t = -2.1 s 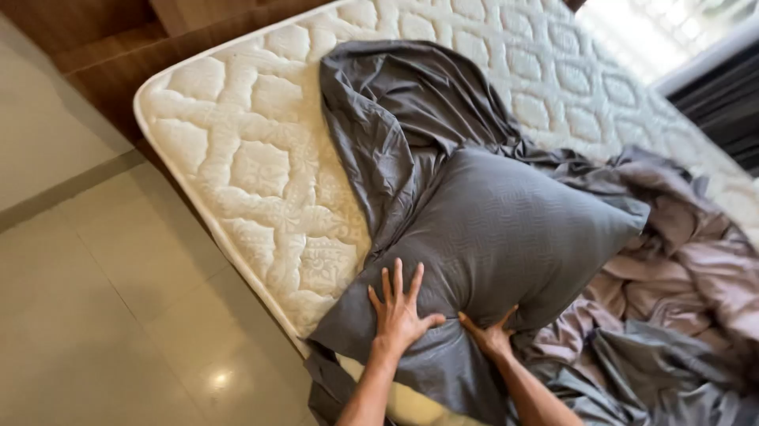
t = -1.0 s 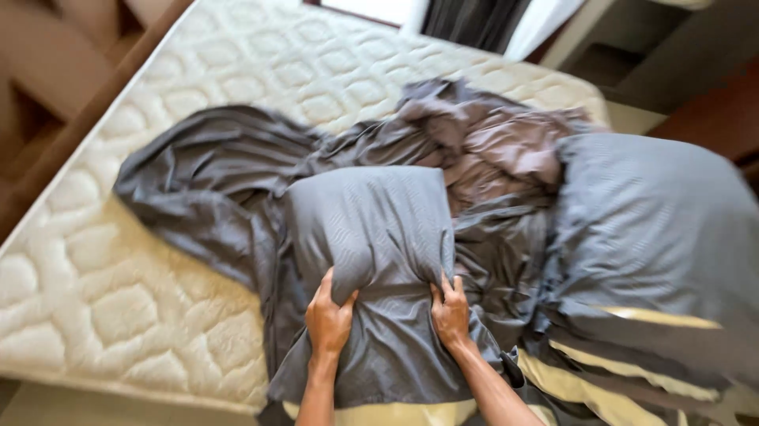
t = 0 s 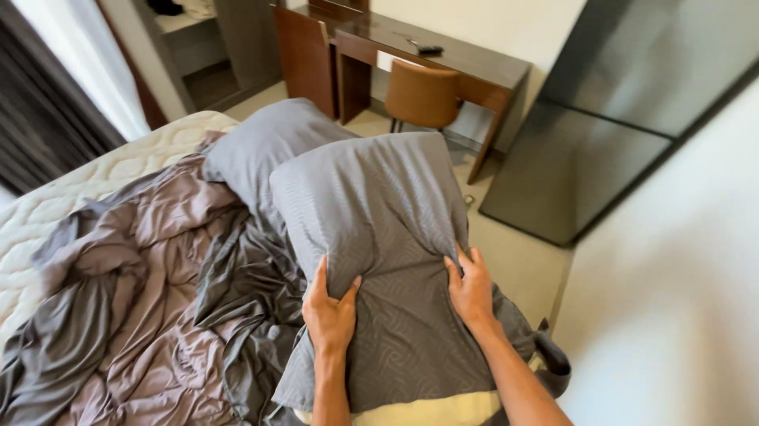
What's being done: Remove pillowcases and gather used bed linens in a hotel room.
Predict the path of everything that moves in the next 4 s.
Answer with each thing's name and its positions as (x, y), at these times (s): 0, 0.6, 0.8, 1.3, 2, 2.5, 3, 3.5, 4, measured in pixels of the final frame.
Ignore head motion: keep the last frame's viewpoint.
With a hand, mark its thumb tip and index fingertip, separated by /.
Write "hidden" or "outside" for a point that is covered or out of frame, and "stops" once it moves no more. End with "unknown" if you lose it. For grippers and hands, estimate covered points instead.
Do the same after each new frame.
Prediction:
grey patterned pillow: (389, 266) (484, 225) (508, 204) (548, 158) (530, 92) (460, 64) (394, 44) (355, 18) (344, 5)
left hand: (355, 279)/(321, 255) (451, 226)/(422, 200) (479, 204)/(449, 181) (527, 153)/(502, 136) (521, 89)/(498, 79) (452, 64)/(432, 56) (386, 41)/(366, 33) (345, 14)/(327, 9) outside
right hand: (449, 259)/(452, 241) (536, 225)/(542, 209) (556, 205)/(561, 191) (589, 160)/(592, 151) (559, 88)/(558, 82) (481, 57)/(478, 52) (416, 40)/(414, 39) (375, 13)/(374, 11) (365, 1)/(367, 1)

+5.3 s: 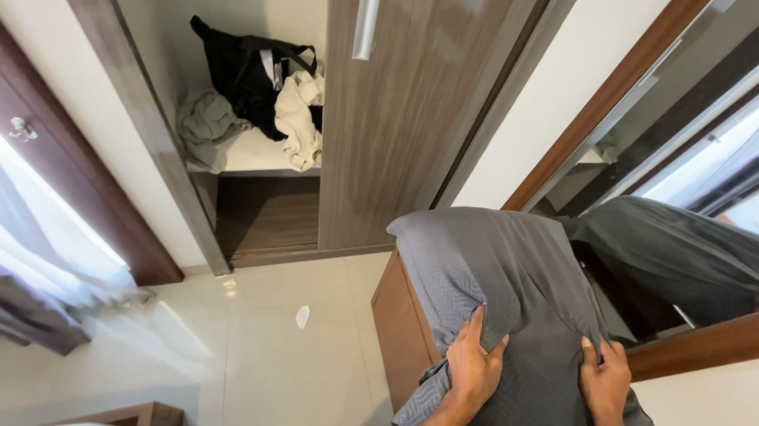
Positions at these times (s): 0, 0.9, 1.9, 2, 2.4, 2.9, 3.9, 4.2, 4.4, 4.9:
grey patterned pillow: (516, 317) (431, 391) (90, 399) (47, 406) outside outside outside outside outside outside
left hand: (505, 339)/(480, 306) (405, 424)/(374, 387) outside outside outside outside outside outside outside outside
right hand: (586, 340)/(593, 336) (512, 393)/(517, 383) (168, 324)/(174, 312) (128, 325)/(134, 313) outside/(0, 309) outside outside outside outside outside

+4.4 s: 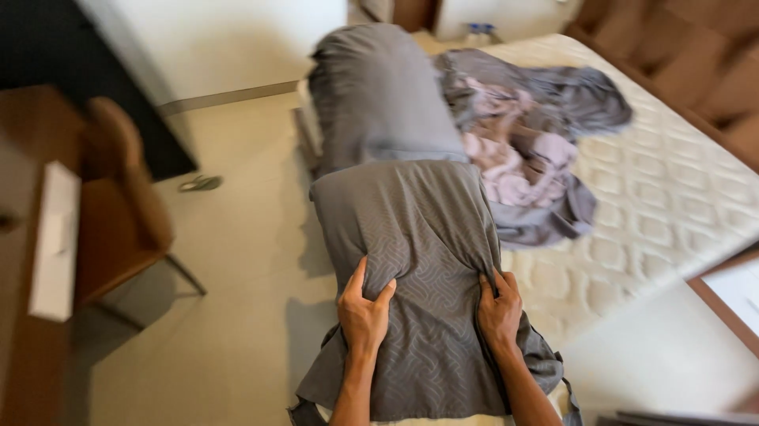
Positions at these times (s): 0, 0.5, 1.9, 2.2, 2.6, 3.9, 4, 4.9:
grey patterned pillow: (421, 282) (215, 277) (4, 230) (97, 175) (200, 163) (499, 301) (524, 320) outside
left hand: (391, 280)/(364, 257) (174, 293)/(137, 284) outside (46, 194)/(7, 179) (156, 165)/(136, 146) (466, 272)/(465, 237) (493, 287)/(493, 252) (749, 321)/(742, 291)
right hand: (484, 276)/(485, 267) (283, 242)/(284, 233) (102, 204)/(101, 191) (182, 166)/(184, 154) (268, 166)/(275, 158) (566, 362)/(581, 357) (594, 386)/(612, 381) outside

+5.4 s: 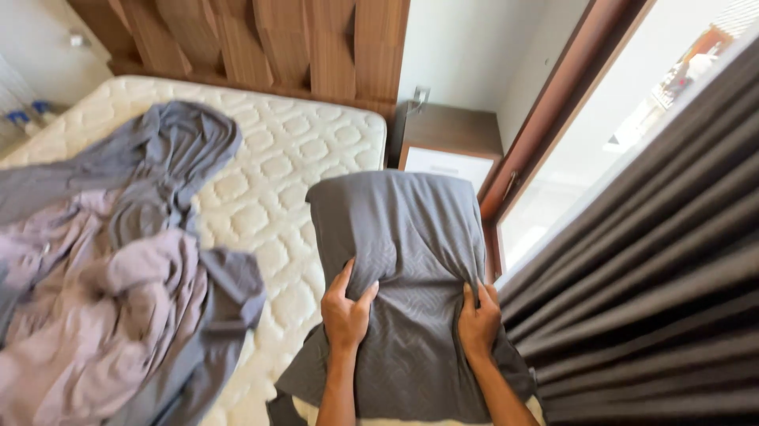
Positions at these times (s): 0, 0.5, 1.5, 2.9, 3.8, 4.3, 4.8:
grey patterned pillow: (406, 290) (425, 198) (461, 106) (454, 127) (393, 120) stops
left hand: (374, 283)/(353, 258) (405, 169)/(390, 155) (454, 64)/(452, 55) (452, 108)/(447, 98) (374, 120)/(356, 116) (305, 184)/(280, 185) (241, 254)/(207, 266)
right hand: (466, 283)/(468, 280) (474, 185)/(474, 190) (486, 103)/(496, 106) (468, 122)/(479, 118) (380, 111)/(377, 100) (317, 167)/(306, 152) (253, 245)/(231, 228)

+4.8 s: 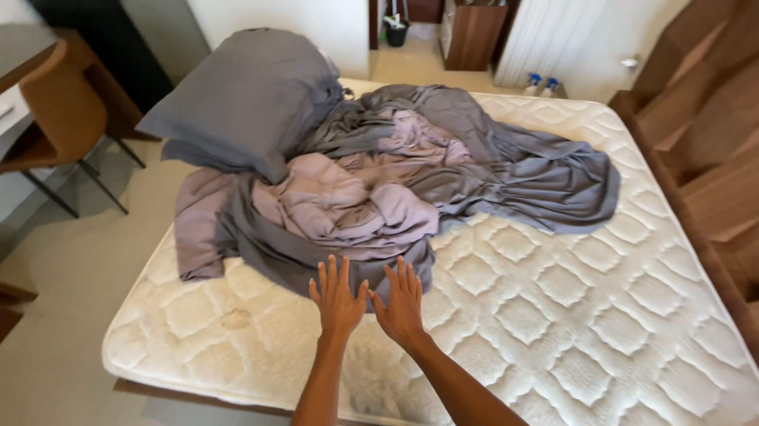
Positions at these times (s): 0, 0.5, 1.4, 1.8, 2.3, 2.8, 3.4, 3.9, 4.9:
grey patterned pillow: (247, 101) (247, 101) (247, 101) (247, 101) (247, 101) (247, 101) (259, 108) (263, 114) (122, 229)
left hand: (365, 284)/(345, 258) (275, 255)/(256, 232) (193, 219)/(187, 195) (198, 199)/(193, 177) (214, 147)/(213, 129) (238, 133)/(237, 114) (254, 123)/(274, 94) (267, 114)/(272, 107) (174, 219)/(178, 214)
right hand: (372, 293)/(388, 265) (277, 270)/(293, 244) (185, 226)/(207, 210) (194, 208)/(215, 194) (215, 173)/(236, 167) (236, 147)/(255, 144) (239, 149)/(275, 156) (264, 169)/(270, 168) (104, 309)/(99, 313)

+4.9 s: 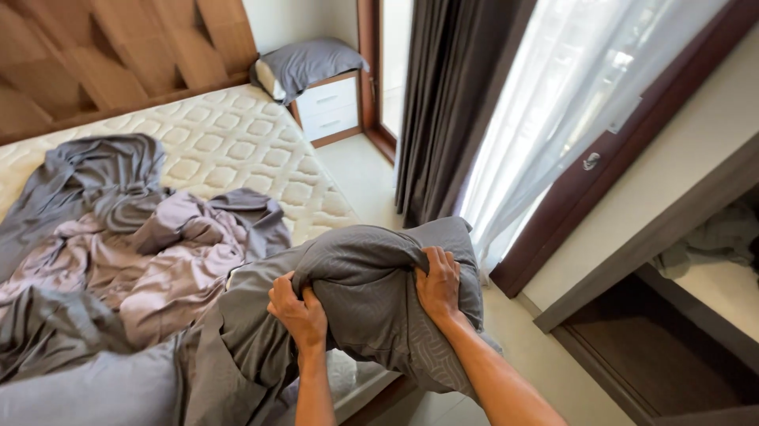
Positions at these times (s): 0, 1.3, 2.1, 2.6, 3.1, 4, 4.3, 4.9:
grey patterned pillow: (350, 305) (389, 170) (308, 71) (304, 53) (295, 13) (300, 46) (308, 48) (308, 48)
left hand: (306, 285)/(298, 274) (350, 171)/(342, 168) (282, 66)/(276, 63) (281, 48)/(276, 48) (277, 9)/(273, 9) (303, 65)/(293, 58) (297, 62)/(287, 58) (266, 83)/(249, 83)
right hand: (419, 267)/(421, 252) (410, 151)/(411, 144) (335, 63)/(338, 58) (328, 43)/(331, 40) (322, 9)/(323, 6) (320, 47)/(324, 39) (303, 44)/(306, 37) (265, 59)/(260, 51)

